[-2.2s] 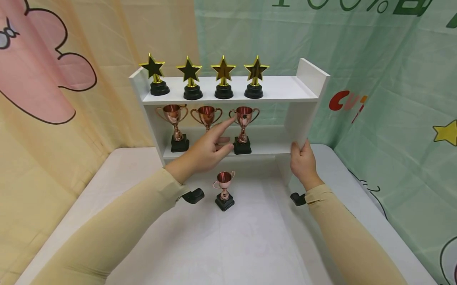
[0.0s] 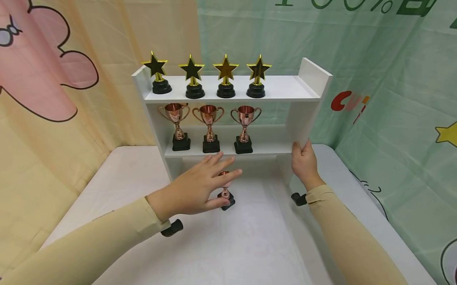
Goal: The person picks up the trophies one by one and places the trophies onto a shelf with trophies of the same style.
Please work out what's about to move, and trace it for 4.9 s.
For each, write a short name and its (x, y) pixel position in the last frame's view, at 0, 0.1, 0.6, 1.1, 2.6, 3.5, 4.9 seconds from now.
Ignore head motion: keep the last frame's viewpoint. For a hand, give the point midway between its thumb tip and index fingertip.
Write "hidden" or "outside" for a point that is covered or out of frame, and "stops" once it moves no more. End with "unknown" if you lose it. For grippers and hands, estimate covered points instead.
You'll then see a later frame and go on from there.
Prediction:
left hand: (234, 187) (233, 188) (230, 187) (228, 185) (225, 182) (227, 177) (226, 177)

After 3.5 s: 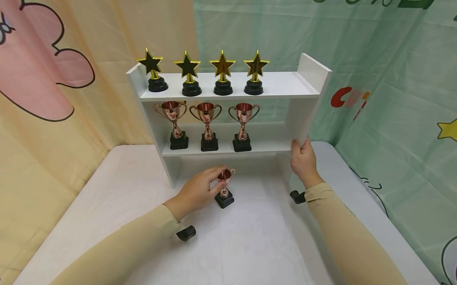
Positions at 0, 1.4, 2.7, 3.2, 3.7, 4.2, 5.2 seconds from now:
bronze cup trophy with black base: (224, 188) (224, 189) (225, 190) (227, 187) (230, 184) (236, 180) (252, 170)
left hand: (225, 176) (225, 176) (225, 177) (227, 175) (231, 171) (237, 167) (256, 156)

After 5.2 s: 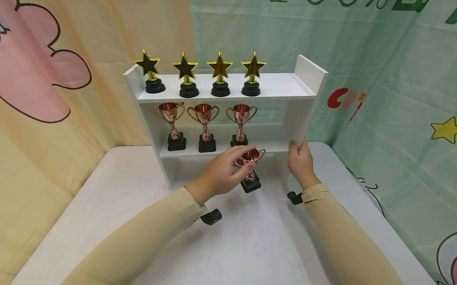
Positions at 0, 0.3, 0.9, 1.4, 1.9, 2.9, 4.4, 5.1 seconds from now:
bronze cup trophy with black base: (250, 171) (256, 166) (264, 154) (268, 148) (272, 140) (276, 132) stops
left hand: (253, 157) (259, 151) (269, 138) (274, 132) (279, 123) (283, 116) (287, 113) (285, 111)

